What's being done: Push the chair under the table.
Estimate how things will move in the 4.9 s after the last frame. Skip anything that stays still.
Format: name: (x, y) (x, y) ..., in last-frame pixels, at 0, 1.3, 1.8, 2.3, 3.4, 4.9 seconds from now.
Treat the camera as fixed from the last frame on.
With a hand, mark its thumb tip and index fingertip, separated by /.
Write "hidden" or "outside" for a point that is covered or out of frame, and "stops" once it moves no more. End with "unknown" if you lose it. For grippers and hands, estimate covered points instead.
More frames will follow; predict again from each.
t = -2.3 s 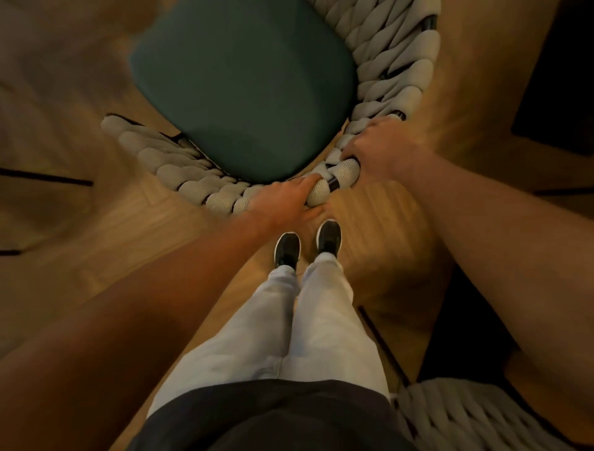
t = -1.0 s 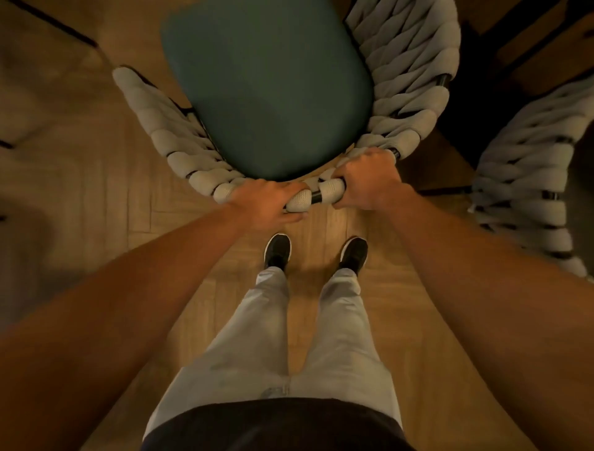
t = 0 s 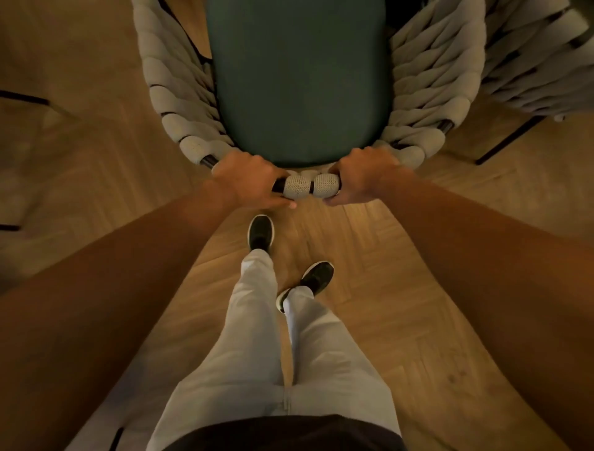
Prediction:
woven-back chair with green seat: (304, 84) outside outside outside outside outside
left hand: (299, 204)/(293, 170) (207, 49)/(228, 33) (193, 65)/(218, 45) (173, 23)/(207, 9) (183, 2)/outside outside
right hand: (317, 203)/(336, 182) (235, 65)/(266, 64) (218, 84)/(253, 85) (201, 49)/(241, 57) (216, 8)/(246, 3) outside

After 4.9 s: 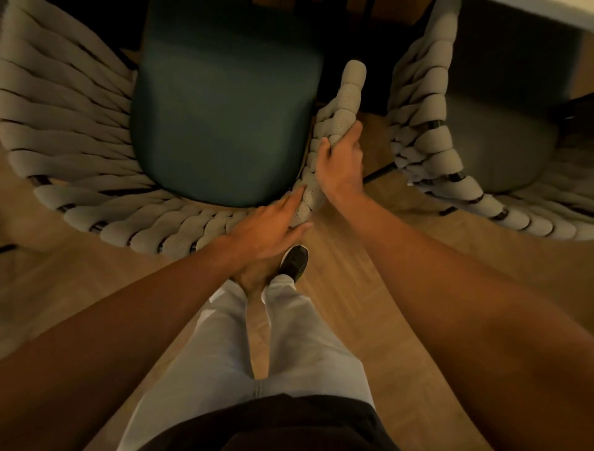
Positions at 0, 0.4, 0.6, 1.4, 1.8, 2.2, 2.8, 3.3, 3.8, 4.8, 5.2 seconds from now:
woven-back chair with green seat: (213, 121) (221, 96) (225, 95) (196, 95) (159, 83) (151, 77) (161, 50) (151, 59) (198, 82) (226, 79) (243, 74)
left hand: (313, 223)/(304, 183) (342, 177)/(329, 140) (347, 177)/(333, 140) (96, 140)/(76, 111) (28, 80)/(0, 62) (41, 75)/(34, 59) (44, 28)/(38, 15) (84, 146)/(92, 110) (150, 202)/(170, 167) (141, 187)/(155, 150) outside
right hand: (328, 137)/(352, 123) (346, 90)/(367, 76) (349, 91)/(372, 74) (162, 160)/(174, 124) (38, 169)/(74, 134) (57, 165)/(87, 139) (43, 119)/(78, 100) (121, 189)/(147, 152) (172, 204)/(203, 183) (169, 189)/(202, 163) (35, 206)/(70, 159)

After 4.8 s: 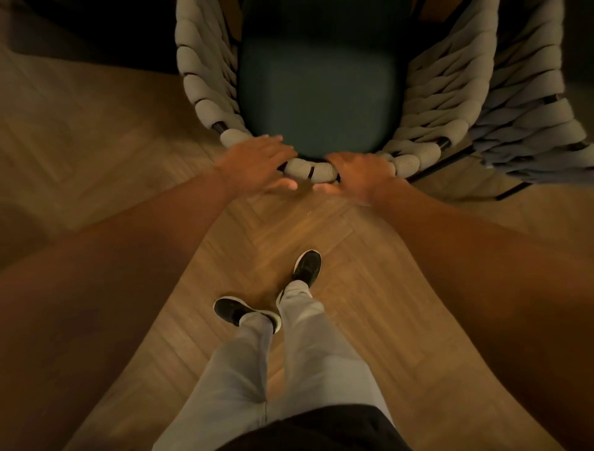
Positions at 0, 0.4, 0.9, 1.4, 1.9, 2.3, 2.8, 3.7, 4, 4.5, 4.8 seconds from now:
woven-back chair with green seat: (325, 84) (232, 125) stops
left hand: (298, 184)/(294, 150) (187, 225)/(180, 186) (1, 318)/outside outside outside outside outside outside outside outside outside
right hand: (314, 185)/(330, 160) (236, 204)/(251, 161) (36, 278)/(47, 228) outside outside outside outside outside outside outside outside

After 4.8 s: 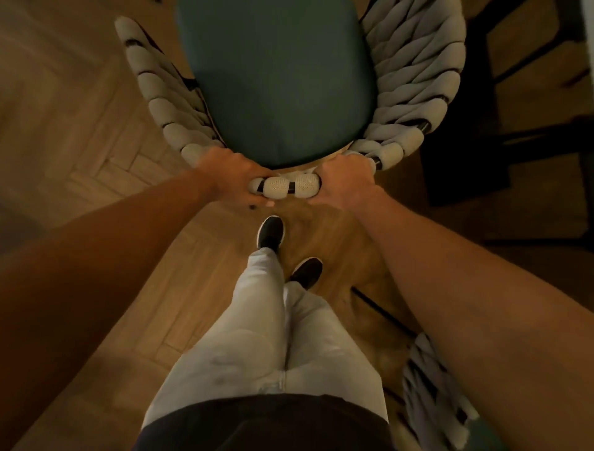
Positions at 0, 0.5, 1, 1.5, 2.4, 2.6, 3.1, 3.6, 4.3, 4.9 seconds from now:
woven-back chair with green seat: (288, 86) (328, 137) (304, 188) (273, 221) (343, 211) (364, 203) (405, 192) (412, 180) (425, 177) (456, 182)
left hand: (278, 197)/(286, 165) (253, 237)/(278, 213) (170, 274)/(209, 257) (151, 314)/(182, 288) (229, 220)/(258, 217) (257, 203)/(284, 206) (317, 174)/(339, 178) (312, 173)/(338, 175) (411, 57)/(416, 33) (467, 50)/(479, 25)
right hand: (305, 197)/(322, 182) (283, 246)/(307, 239) (204, 287)/(227, 291) (170, 336)/(205, 306) (236, 261)/(265, 263) (261, 247)/(285, 256) (316, 214)/(336, 230) (317, 205)/(340, 215) (331, 78)/(370, 87) (384, 69)/(416, 79)

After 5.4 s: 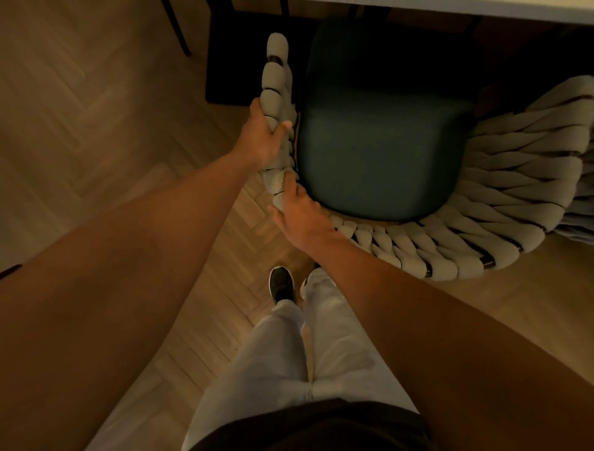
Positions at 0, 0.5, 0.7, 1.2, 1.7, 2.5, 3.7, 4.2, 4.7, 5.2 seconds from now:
woven-back chair with green seat: (399, 139) (397, 151) (389, 153) (389, 153) (398, 145) (403, 132) (411, 141) (411, 130) (416, 113) (426, 121)
left hand: (288, 121)/(268, 100) (289, 169)/(273, 135) (319, 207)/(312, 172) (460, 268)/(457, 231) (539, 260)/(519, 214) (543, 224)/(528, 184) (397, 264)/(392, 225) (388, 238)/(388, 207) (390, 214)/(387, 183) (391, 223)/(385, 190)
right hand: (271, 207)/(290, 172) (287, 227)/(298, 195) (328, 245)/(343, 215) (507, 255)/(531, 230) (559, 188)/(585, 167) (565, 143)/(575, 125) (423, 265)/(409, 226) (429, 245)/(407, 206) (418, 219)/(411, 192) (415, 227)/(410, 198)

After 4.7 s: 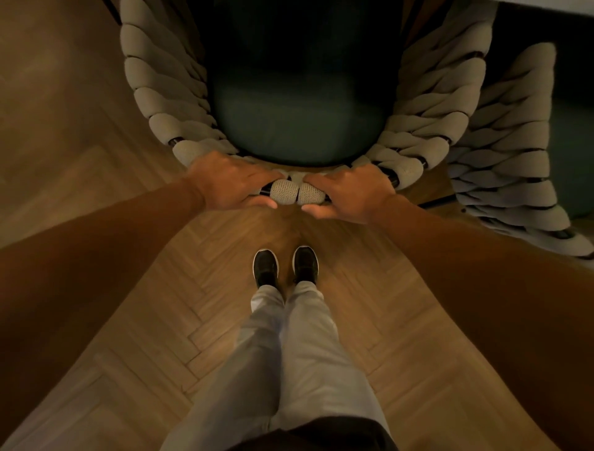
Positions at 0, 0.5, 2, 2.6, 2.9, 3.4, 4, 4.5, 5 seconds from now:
woven-back chair with green seat: (302, 88) (305, 89) (119, 117) stops
left hand: (274, 200)/(279, 167) (275, 210)/(277, 174) (14, 336)/outside outside outside outside outside outside outside
right hand: (304, 205)/(308, 178) (304, 214)/(306, 183) (29, 313)/(15, 268) outside outside outside outside outside outside

